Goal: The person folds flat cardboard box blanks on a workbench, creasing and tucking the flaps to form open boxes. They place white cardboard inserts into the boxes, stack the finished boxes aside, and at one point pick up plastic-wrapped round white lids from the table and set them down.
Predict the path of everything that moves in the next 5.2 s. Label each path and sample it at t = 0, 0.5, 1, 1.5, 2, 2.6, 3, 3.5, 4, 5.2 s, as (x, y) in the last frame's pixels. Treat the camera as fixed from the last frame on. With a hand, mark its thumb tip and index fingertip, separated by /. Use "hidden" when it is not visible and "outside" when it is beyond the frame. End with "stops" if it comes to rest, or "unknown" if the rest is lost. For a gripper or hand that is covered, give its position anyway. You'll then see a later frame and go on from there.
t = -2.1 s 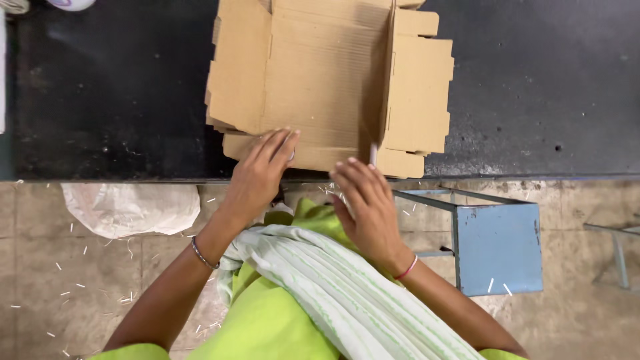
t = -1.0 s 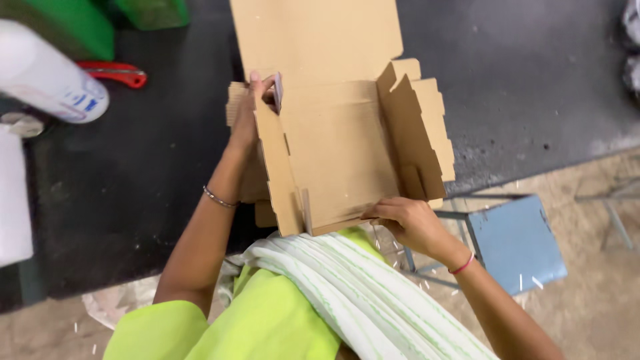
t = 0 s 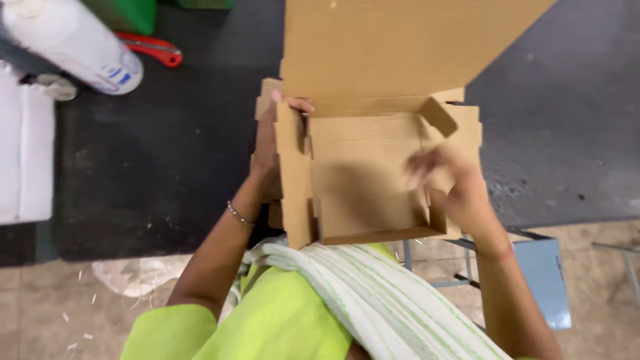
white and brown cardboard box: (365, 160) (382, 137) (390, 135) (390, 133) (392, 134) (390, 133) (389, 130) (396, 129) (390, 133) (409, 113)
left hand: (275, 95)/(310, 110) (295, 122)/(294, 82) (338, 132)/(307, 98) (346, 127)/(313, 98) (347, 125)/(313, 95) (347, 124)/(315, 95) (346, 127)/(311, 94) (361, 129)/(314, 92) (337, 122)/(309, 94) (379, 165)/(378, 163)
right hand: (429, 182)/(418, 167) (411, 212)/(374, 200) (401, 204)/(374, 197) (404, 202)/(376, 193) (400, 197)/(378, 189) (390, 199)/(373, 182) (393, 201)/(364, 171) (393, 201)/(384, 187) (379, 212)/(394, 188) (401, 192)/(405, 176)

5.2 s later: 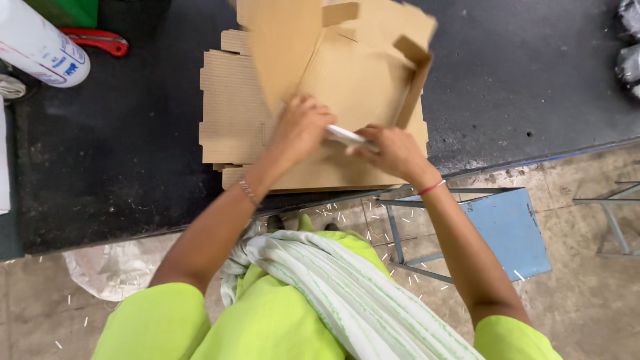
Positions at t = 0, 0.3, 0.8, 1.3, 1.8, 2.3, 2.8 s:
white and brown cardboard box: (350, 75) (303, 82) (292, 77) (311, 67) (313, 62) (310, 51) (302, 52)
left hand: (330, 130)/(329, 129) (236, 68)/(238, 31) (301, 141)/(308, 139) (331, 154)/(303, 128) (328, 134)/(317, 124) (302, 96)/(294, 75) (320, 105)/(310, 105)
right hand: (352, 152)/(356, 137) (409, 116)/(388, 96) (380, 135)/(368, 130) (392, 134)/(375, 96) (395, 96)/(369, 94) (362, 72)/(344, 53) (336, 109)/(338, 88)

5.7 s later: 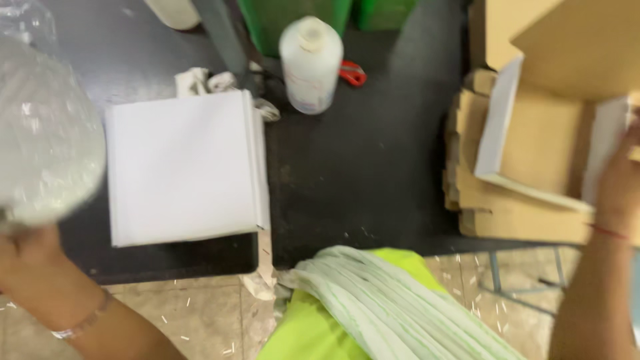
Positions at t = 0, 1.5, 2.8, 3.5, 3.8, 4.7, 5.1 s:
white and brown cardboard box: (550, 135) (515, 124) (577, 130) (596, 130) outside (632, 60) outside
plastic-wrapped ribbed white disc: (40, 140) (513, 120) hidden hidden hidden hidden hidden
plastic-wrapped round white lid: (38, 125) (315, 172) (337, 177) stops
left hand: outside (310, 177)/(283, 161) (514, 125)/(533, 111) (530, 155)/(520, 99) (618, 16)/(602, 2) outside outside
right hand: (595, 131)/(601, 117) (557, 121)/(572, 106) outside outside outside outside outside

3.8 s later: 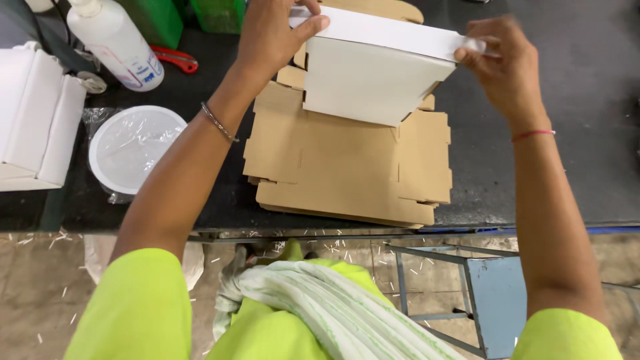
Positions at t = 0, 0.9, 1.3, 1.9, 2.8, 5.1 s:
left hand: (327, 18)/(313, 7) outside/(310, 9) outside/(311, 2) (322, 37)/(316, 17) (292, 73)/(291, 77) unknown
right hand: (454, 53)/(474, 30) (480, 25)/(481, 9) (480, 40)/(478, 21) (457, 72)/(460, 59) (456, 60)/(456, 55) (438, 87)/(471, 47)

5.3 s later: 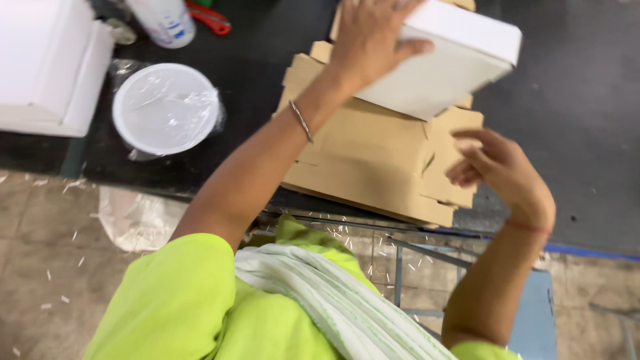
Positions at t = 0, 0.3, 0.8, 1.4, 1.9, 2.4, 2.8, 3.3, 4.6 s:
white and brown cardboard box: (435, 60) (398, 134) (245, 86) (43, 36) (46, 49) stops
white and brown cardboard box blank: (375, 140) (375, 140) (375, 140) (375, 140) (375, 140) (375, 140) (375, 140) (379, 137) (386, 95)
left hand: (429, 55)/outside (362, 170)/(378, 138) (28, 123)/outside outside unknown
right hand: (471, 134)/(466, 126) (477, 146)/(437, 143) (278, 104)/(275, 92) (61, 48)/(88, 17) (122, 72)/(131, 53) (413, 142)/(428, 131) (446, 219)/(451, 209) (476, 177)/(487, 173) (402, 112)/(406, 105)

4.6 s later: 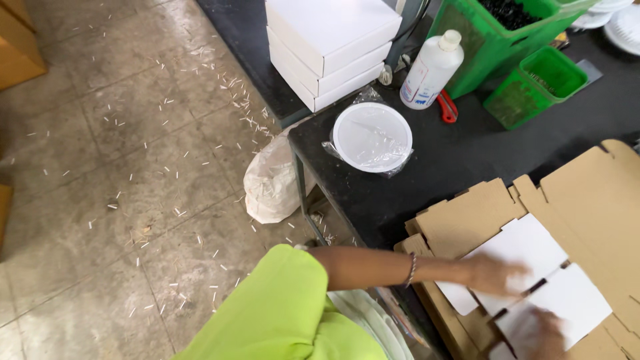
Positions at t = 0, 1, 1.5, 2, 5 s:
white and brown cardboard box blank: (535, 270) (533, 287) (510, 285) (509, 297) (537, 299)
left hand: (518, 302)/(520, 274) (528, 251)/(532, 242) (547, 223)/(531, 229) unknown
right hand: (538, 297)/(545, 294) (567, 317)/(585, 312) (589, 290)/(584, 290) outside (483, 338)/(483, 319)

